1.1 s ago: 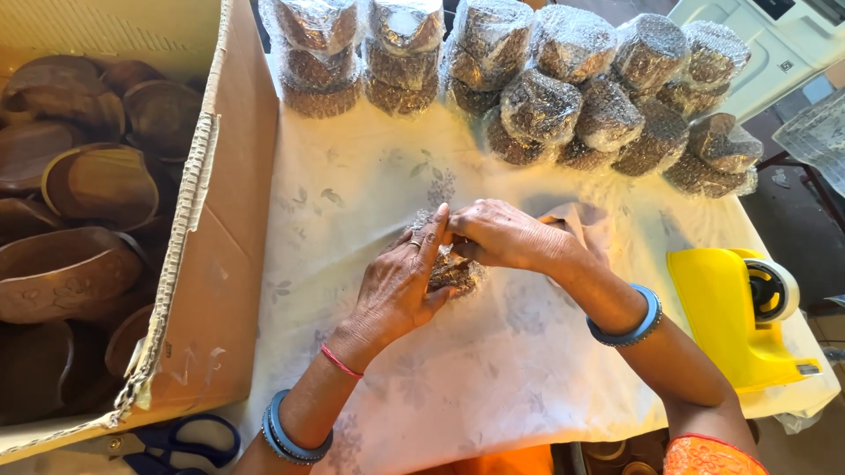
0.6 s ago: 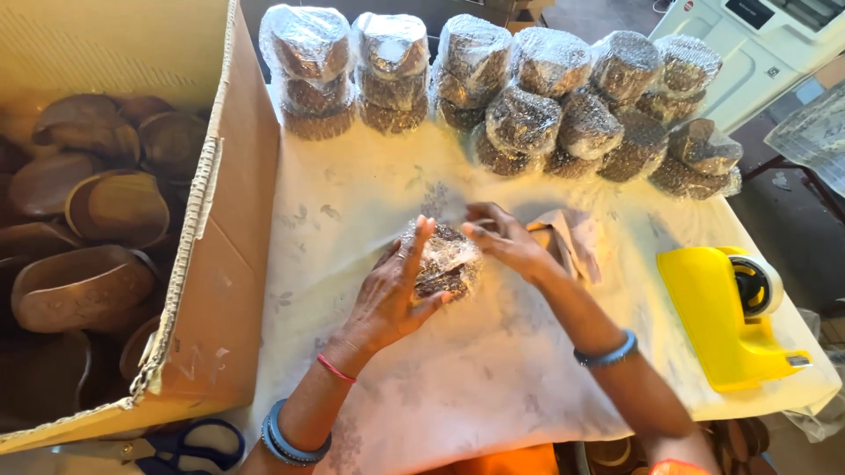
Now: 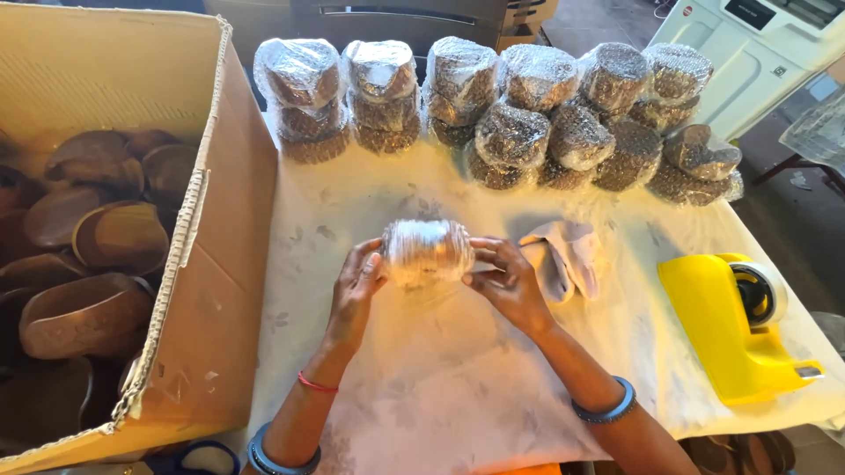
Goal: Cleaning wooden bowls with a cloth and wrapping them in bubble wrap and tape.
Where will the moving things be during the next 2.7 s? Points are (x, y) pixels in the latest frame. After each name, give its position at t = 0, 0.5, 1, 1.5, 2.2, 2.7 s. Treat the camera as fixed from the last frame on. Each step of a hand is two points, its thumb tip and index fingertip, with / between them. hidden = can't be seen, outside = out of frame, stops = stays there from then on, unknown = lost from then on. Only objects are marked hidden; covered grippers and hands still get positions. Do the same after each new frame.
bubble-wrapped wooden bowl: (425, 252) (417, 278) (417, 280) (435, 167) (436, 159) (428, 166)
left hand: (380, 259)/(384, 246) (379, 283)/(373, 238) (357, 257)/(358, 234) (357, 246)/(362, 234) (374, 254)/(369, 238) (379, 257)/(372, 240)
right hand: (467, 276)/(471, 252) (461, 281)/(460, 268) (457, 275)/(452, 277) (463, 170)/(464, 182) (447, 180)/(476, 174) (452, 181)/(467, 170)

